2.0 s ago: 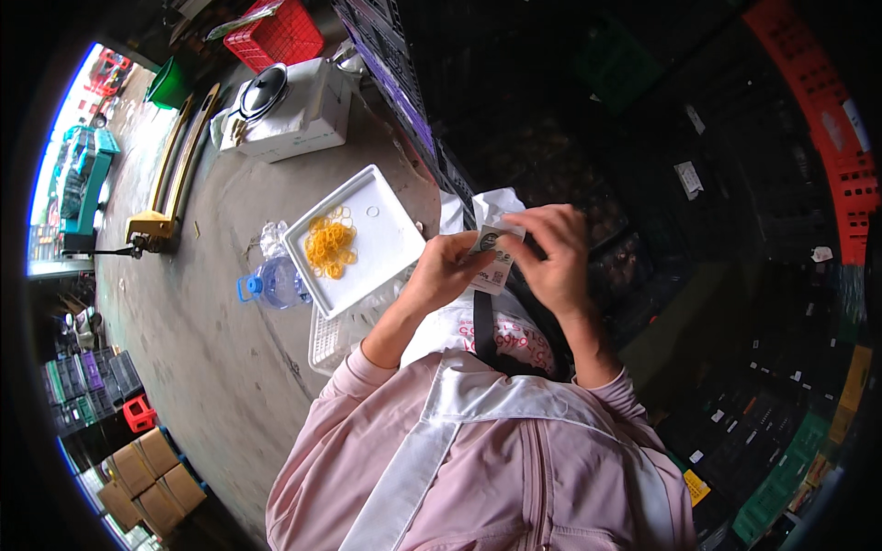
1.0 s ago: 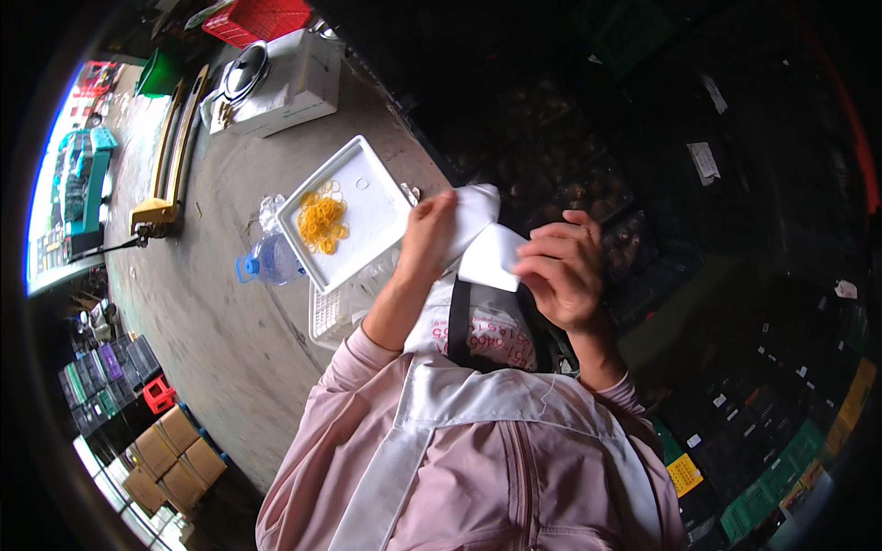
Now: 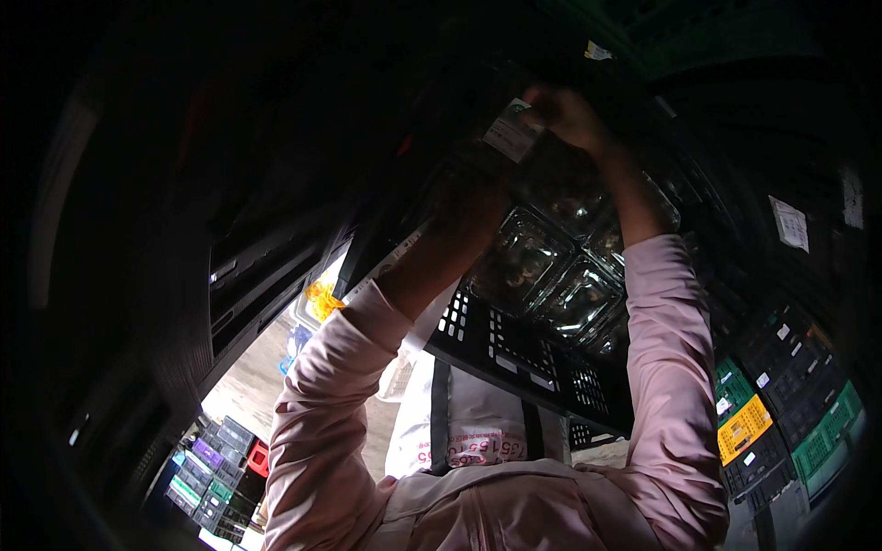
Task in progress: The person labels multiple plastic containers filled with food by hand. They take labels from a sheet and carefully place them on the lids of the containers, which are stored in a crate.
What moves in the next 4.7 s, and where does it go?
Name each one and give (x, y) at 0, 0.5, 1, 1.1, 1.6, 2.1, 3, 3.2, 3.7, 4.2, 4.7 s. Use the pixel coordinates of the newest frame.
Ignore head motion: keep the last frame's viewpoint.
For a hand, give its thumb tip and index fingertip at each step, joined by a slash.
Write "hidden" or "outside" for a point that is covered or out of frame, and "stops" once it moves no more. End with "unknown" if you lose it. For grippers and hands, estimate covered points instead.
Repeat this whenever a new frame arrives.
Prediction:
white label backing strip: (433, 311) (433, 313) (431, 315) (431, 316) (434, 315) (435, 315) (437, 286) (402, 335) (428, 377) (489, 367) (486, 373)
printed product label: (514, 131) (517, 134) (513, 134) (512, 134) (514, 135) (515, 136) (479, 121) stops
printed product label: hidden hidden hidden hidden hidden hidden hidden hidden (438, 375) (498, 367) (499, 357)
left hand: (499, 200)/(506, 158) (477, 200)/(502, 153) (474, 204)/(496, 146) (476, 203)/(497, 145) (478, 198)/(499, 142) (478, 199)/(497, 145) (431, 218)/(399, 177) (354, 313)/(323, 270) (440, 396)/(433, 383) (508, 377)/(516, 357) (495, 337)/(513, 314)
right hand: (522, 119)/(524, 111) (527, 122)/(530, 111) (525, 121)/(527, 109) (528, 119)/(527, 108) (526, 120)/(528, 109) (538, 124)/(539, 92) (423, 331)/(436, 317) (416, 353)/(419, 349) (441, 359)/(458, 370) (514, 358)/(520, 340) (522, 334)/(527, 328)

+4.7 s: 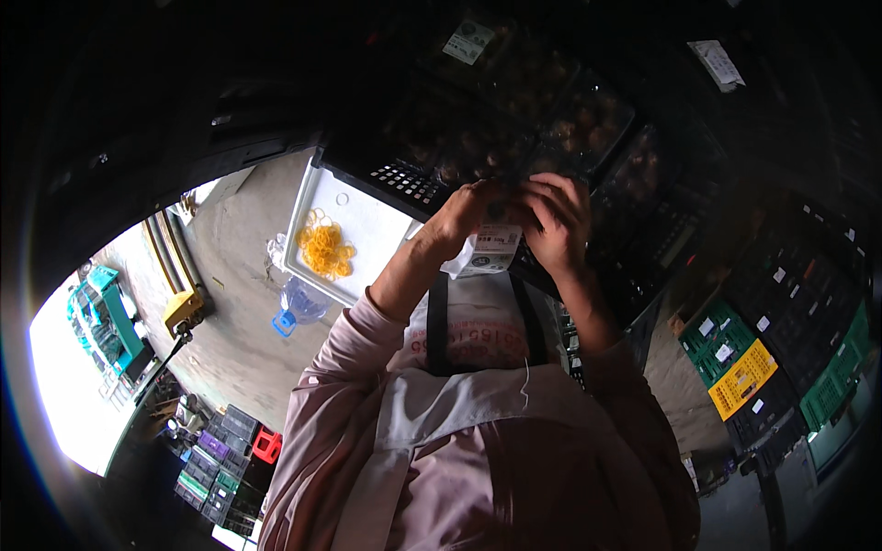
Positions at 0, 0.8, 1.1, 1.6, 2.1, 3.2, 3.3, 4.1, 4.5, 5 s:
white label backing strip: (488, 248) (493, 242) (484, 217) (485, 251) (475, 241) (476, 245) (476, 245) (483, 240) (469, 179) (457, 166)
printed product label: (499, 231) (505, 225) (573, 187) (542, 89) (540, 90) (537, 88) (537, 87) (537, 90) (503, 74) (503, 74)
left hand: (494, 211)/(509, 197) (505, 207)/(518, 192) (476, 192)/(487, 179) (522, 184)/(522, 181) (517, 163)/(512, 164) (522, 159)/(516, 160) (522, 157)/(516, 158) (531, 153)/(529, 152) (474, 127)/(475, 127) (461, 174)/(480, 195)
right hand: (518, 205)/(522, 193) (526, 209)/(529, 203) (614, 187)/(616, 181) (552, 87)/(560, 77) (549, 90)/(557, 81) (548, 89)/(562, 75) (547, 89)/(562, 70) (564, 65)/(564, 73) (500, 181)/(512, 167) (490, 198)/(498, 181)

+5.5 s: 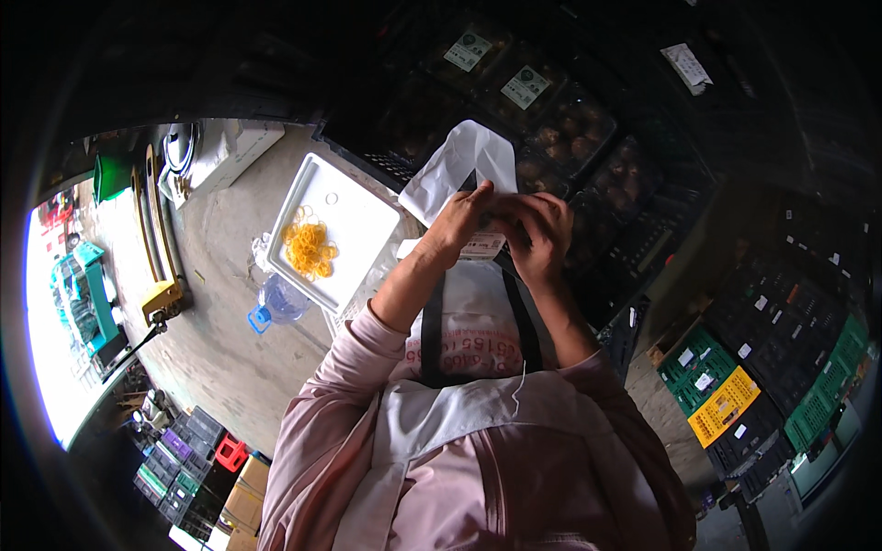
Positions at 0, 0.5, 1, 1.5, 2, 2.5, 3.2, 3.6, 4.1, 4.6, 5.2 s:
white label backing strip: (471, 163) (476, 168) (474, 168) (462, 169) (339, 250) (366, 275) (384, 235) (392, 219) stops
printed product label: (484, 237) (495, 233) (497, 226) (488, 233) (471, 135) (430, 135) (435, 135) (434, 136) (433, 135) (434, 135) (433, 126)
left hand: (492, 200)/(501, 205) (503, 209)/(515, 208) (498, 190)/(513, 203) (470, 179)/(483, 188) (282, 260)/(282, 267) (381, 203)/(392, 188) (430, 202)/(429, 198) (430, 199)/(431, 183) (433, 189)/(435, 163) (442, 178)/(441, 154) (436, 180)/(424, 155)
right hand: (500, 218)/(506, 206) (502, 225)/(509, 215) (504, 220)/(510, 213) (507, 232)/(507, 225) (490, 129)/(497, 125) (441, 129)/(445, 123) (447, 132)/(448, 124) (446, 132)/(447, 129) (445, 132)/(445, 126) (451, 129)/(452, 116) (448, 121)/(447, 114)

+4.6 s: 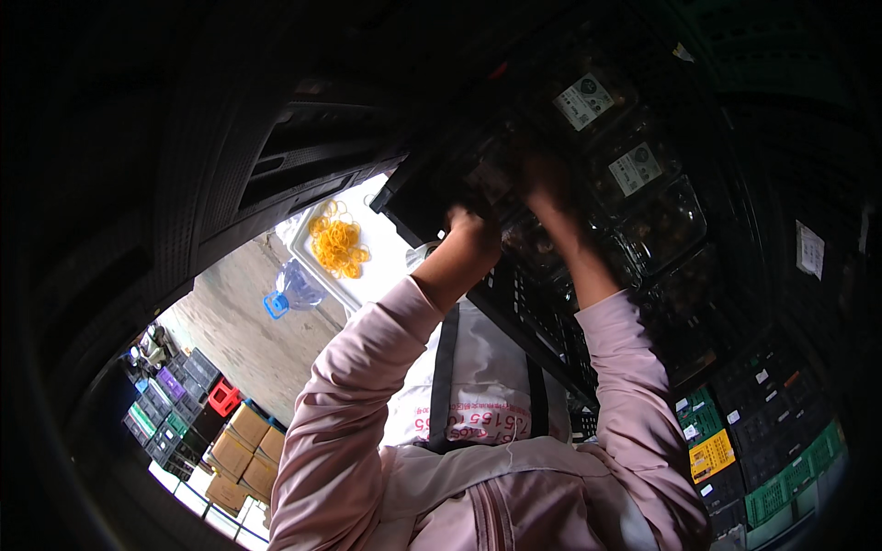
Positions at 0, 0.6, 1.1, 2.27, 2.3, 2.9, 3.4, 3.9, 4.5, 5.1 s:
white label backing strip: (419, 256) (425, 284) (434, 328) (486, 396) (491, 393) (533, 364) (543, 318) (467, 284) (465, 288) (526, 310)
printed product label: hidden hidden hidden (494, 413) (500, 409) (542, 381) (562, 377) (662, 225) (652, 220) (648, 215)
left hand: (491, 221)/(495, 192) (488, 247)/(479, 211) (435, 295)/(410, 248) (485, 400)/(484, 390) (490, 396)/(488, 387) (551, 380)/(535, 372) (534, 280)/(544, 295) (447, 255)/(459, 259) (447, 253)/(453, 260) (550, 287)/(525, 255)
right hand: (511, 165)/(514, 147) (509, 153)/(508, 141) (512, 283)/(503, 278) (505, 425)/(512, 412) (511, 421)/(518, 410) (564, 372)/(575, 374) (570, 386)/(577, 393) (667, 228)/(676, 220) (659, 221)/(667, 209) (654, 214)/(664, 203)

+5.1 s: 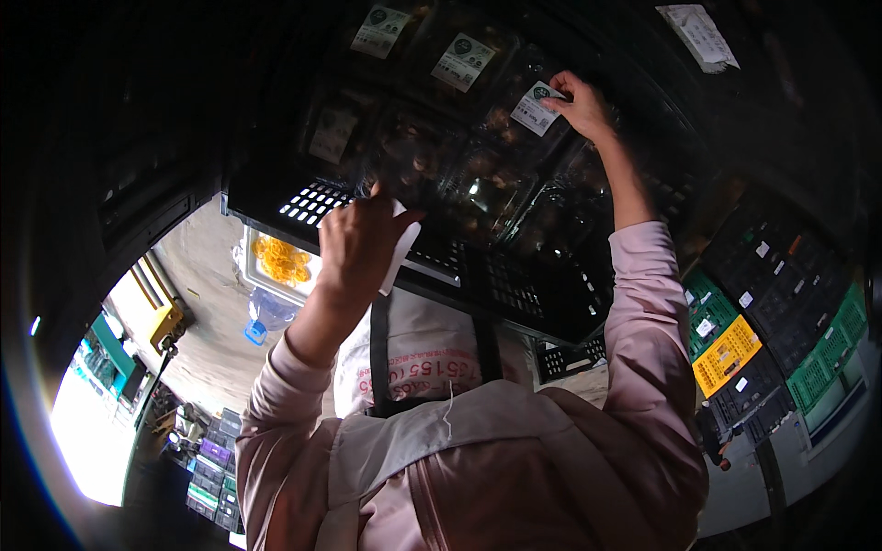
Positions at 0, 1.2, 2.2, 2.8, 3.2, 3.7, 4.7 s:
white label backing strip: (401, 248) (441, 255) (408, 208) (354, 314) (364, 292) (349, 270) (360, 273)
printed product label: hidden hidden hidden (380, 338) (393, 326) (376, 301) (385, 304)
left hand: (417, 216)/(379, 195) (496, 166)/(511, 126) (387, 143)/(355, 125) (390, 333)/(388, 317) (363, 292)/(396, 293) (351, 269)/(392, 274) (359, 279)/(395, 280)
right hand: (542, 103)/(551, 88) (541, 102)/(551, 87) (411, 264)/(437, 241) (376, 331)/(365, 324) (403, 319)/(391, 321) (380, 296)/(374, 291) (399, 303)/(392, 302)

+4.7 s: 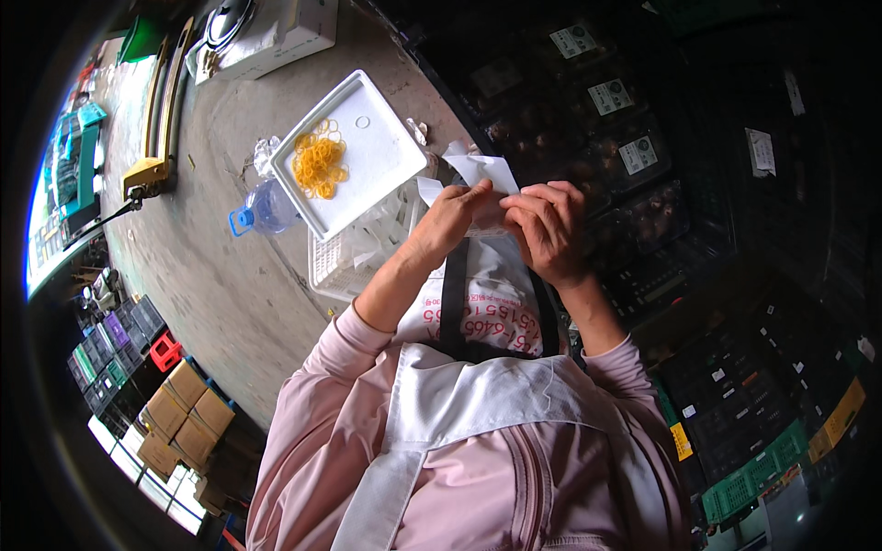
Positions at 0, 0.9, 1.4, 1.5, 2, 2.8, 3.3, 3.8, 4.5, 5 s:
white label backing strip: (482, 179) (384, 168) (438, 168) (451, 164) (427, 190) (425, 192) (422, 195) (421, 192) (511, 173) (492, 221)
printed product label: (492, 215) (537, 149) (532, 154) (530, 154) (525, 154) (529, 156) (532, 152) (531, 154) (551, 138) (551, 138)
left hand: (487, 180)/(500, 206) (340, 191)/(335, 182) (483, 182)/(498, 180) (510, 177)/(523, 170) (509, 181)/(507, 164) (493, 192)/(507, 159) (506, 179)/(501, 152) (506, 183)/(514, 157) (493, 108)/(472, 101) (448, 238)/(454, 246)
right hand: (509, 219)/(512, 211) (543, 144)/(551, 134) (537, 148)/(545, 137) (536, 148)/(543, 139) (534, 148)/(541, 141) (541, 148)/(547, 141) (546, 137)/(552, 132) (548, 133)/(559, 124) (505, 212)/(514, 201) (517, 234)/(530, 212)

